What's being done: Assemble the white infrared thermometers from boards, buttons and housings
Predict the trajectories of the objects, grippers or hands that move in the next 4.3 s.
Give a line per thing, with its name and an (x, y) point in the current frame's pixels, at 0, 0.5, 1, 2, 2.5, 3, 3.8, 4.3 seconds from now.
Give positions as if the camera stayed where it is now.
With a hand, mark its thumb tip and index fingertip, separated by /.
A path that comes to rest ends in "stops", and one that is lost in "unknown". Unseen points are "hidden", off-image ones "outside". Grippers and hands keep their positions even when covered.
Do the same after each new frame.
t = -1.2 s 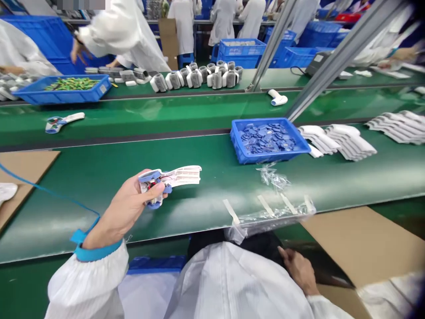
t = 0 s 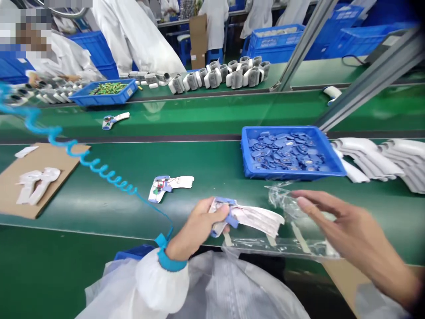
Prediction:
thermometer half with circuit board: (240, 216) (250, 210) (235, 205) (240, 212) (238, 202) (238, 196) (224, 185) (237, 180)
white housing cover: hidden (347, 174) (315, 187) (236, 219) (237, 206) (237, 200) (224, 185) (237, 180)
blue end cap: hidden hidden hidden hidden hidden hidden (269, 154) (253, 170)
left hand: (233, 204)/(229, 215) (245, 202)/(240, 207) (245, 203)/(241, 205) (247, 227)/(235, 213) (244, 214)/(241, 205) (247, 210)/(235, 202) (231, 182)/(228, 185) (246, 182)/(243, 172)
right hand: (302, 200)/(298, 196) (336, 158)/(342, 174) unknown

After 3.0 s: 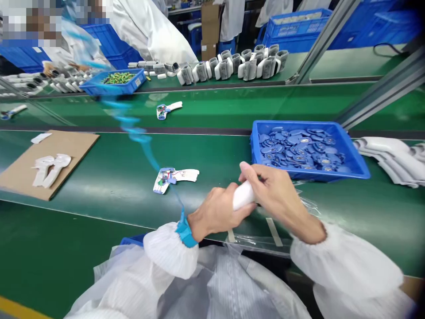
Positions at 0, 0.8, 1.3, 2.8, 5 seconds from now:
thermometer half with circuit board: (244, 191) (237, 176) (254, 171) (219, 214) hidden
white housing cover: (244, 196) (237, 176) (254, 171) (221, 217) hidden
blue end cap: hidden (281, 150) (263, 165) hidden hidden
thermometer half with circuit board: (168, 109) (168, 109) (168, 109) (168, 109) (212, 92)
left hand: (253, 206)/(240, 197) (239, 176)/(234, 179) (255, 177)/(251, 167) (216, 174)/(210, 191) (219, 90)/(213, 98)
right hand: (246, 164)/(248, 183) (277, 147)/(272, 145) (265, 164)/(259, 164) (221, 220)/(218, 223) unknown

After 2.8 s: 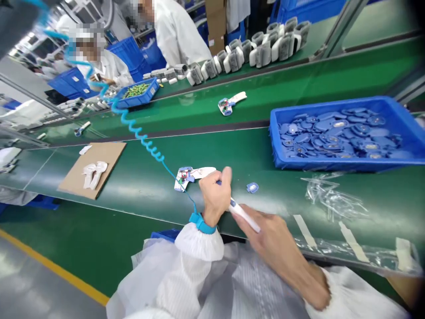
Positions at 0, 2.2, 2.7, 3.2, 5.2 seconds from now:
thermometer half with circuit board: (238, 209) hidden (216, 85) stops
white housing cover: (239, 213) hidden (216, 84) stops
thermometer half with circuit board: (231, 104) (225, 88) (225, 101) (243, 183) (264, 188)
left hand: (233, 170)/(228, 188) (231, 82)/(224, 92) (224, 95)/(221, 107) (244, 182)/(247, 179) (270, 185)/(270, 190)

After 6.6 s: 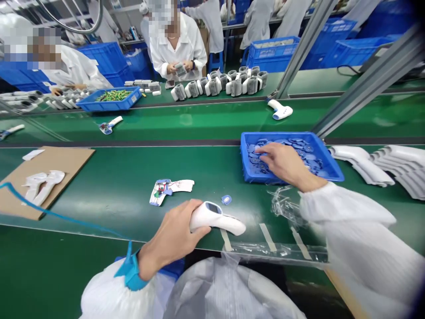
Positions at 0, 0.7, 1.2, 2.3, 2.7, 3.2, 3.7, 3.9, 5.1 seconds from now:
thermometer half with circuit board: (215, 215) (206, 198) (217, 201) (230, 186) (238, 197) (231, 228) (205, 224) (204, 222) (224, 112)
white housing cover: (214, 220) (206, 198) (217, 201) (230, 189) (238, 199) (231, 229) (205, 227) (204, 224) (224, 110)
blue end cap: hidden hidden (255, 159) (241, 184) hidden hidden hidden hidden hidden
thermometer half with circuit board: (110, 125) (110, 125) (110, 125) (110, 125) (110, 125) (110, 125) (110, 125) (110, 125) (214, 143)
left hand: (209, 225)/(205, 211) (209, 186)/(207, 192) (222, 192)/(217, 197) (233, 195)/(233, 183) (235, 205)/(234, 202) (221, 199)/(213, 217) (186, 194)/(196, 211) (191, 191)/(196, 211) (212, 148)/(206, 146)
right hand: (260, 157)/(255, 154) (262, 164)/(263, 164) (253, 165)/(255, 164) (244, 189)/(234, 171) (244, 198)/(233, 194) (224, 225)/(221, 227) (204, 229)/(203, 235) (204, 231)/(206, 232) (264, 173)/(255, 168)

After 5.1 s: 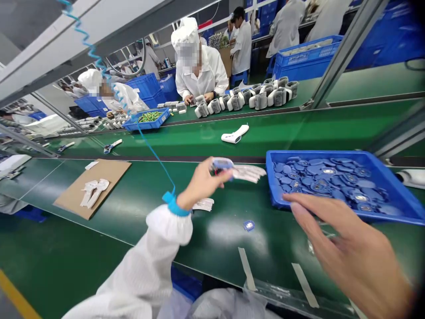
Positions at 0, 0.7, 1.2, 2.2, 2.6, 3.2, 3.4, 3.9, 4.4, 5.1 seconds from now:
thermometer half with circuit board: (234, 169) (262, 239) (268, 237) (290, 252) (272, 248) (269, 256) (275, 261) (272, 273) (263, 277) (235, 265)
white housing cover: hidden hidden hidden hidden (325, 245) (269, 253) (271, 258) (268, 270) (260, 274) (254, 246)
left hand: (232, 169)/(227, 166) (254, 215)/(251, 224) (253, 214)/(252, 222) (269, 225)/(266, 228) (264, 220)/(269, 231) (275, 264)/(261, 245) (268, 269)/(260, 229) (254, 269)/(264, 240) (258, 281)/(261, 250) (269, 257)/(259, 246)
right hand: (293, 206)/(282, 197) (361, 249)/(363, 248) (393, 255)/(388, 247) unknown

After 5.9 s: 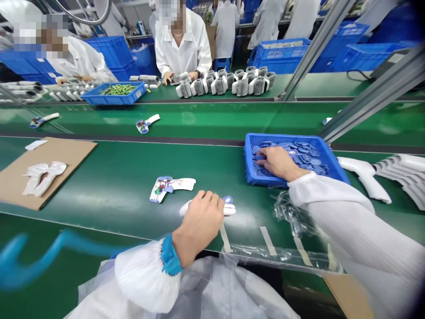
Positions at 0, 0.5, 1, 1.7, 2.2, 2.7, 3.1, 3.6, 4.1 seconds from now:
thermometer half with circuit board: (222, 208) (229, 194) (238, 202) (239, 220) (214, 231) (226, 229) (233, 230) (181, 115) (181, 115)
white housing cover: (222, 211) (229, 198) (238, 204) (240, 224) (214, 235) (225, 233) (232, 234) (181, 112) (181, 112)
blue end cap: hidden (245, 191) hidden hidden (247, 251) (250, 251) (259, 242) hidden hidden
thermometer half with circuit board: (147, 123) (147, 123) (147, 123) (147, 123) (147, 123) (147, 123) (147, 123) (191, 128) (243, 135)
left hand: (220, 211)/(218, 209) (236, 202)/(234, 193) (239, 205)/(237, 205) (225, 196)/(224, 210) (192, 205)/(202, 223) (234, 210)/(218, 209) (222, 218)/(217, 215) unknown
right hand: (252, 157)/(258, 158) (246, 191)/(238, 186) (246, 201)/(240, 193) (251, 229)/(245, 220) (230, 225)/(229, 255) (224, 238)/(219, 231) (238, 233)/(234, 220) unknown

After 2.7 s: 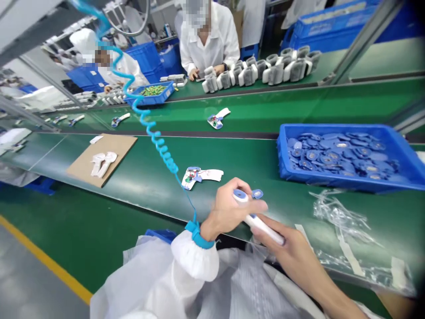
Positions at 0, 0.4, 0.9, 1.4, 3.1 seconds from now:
thermometer half with circuit board: (256, 218) (263, 220) (210, 107) stops
white housing cover: (256, 222) (263, 223) (210, 104) stops
blue end cap: (284, 241) (295, 234) hidden hidden hidden
thermometer half with circuit board: (218, 118) (218, 118) (246, 119) (280, 121) (282, 198)
left hand: (267, 199)/(248, 197) (254, 205)/(248, 202) unknown
right hand: (254, 226)/(247, 220) (269, 223)/(264, 212) unknown

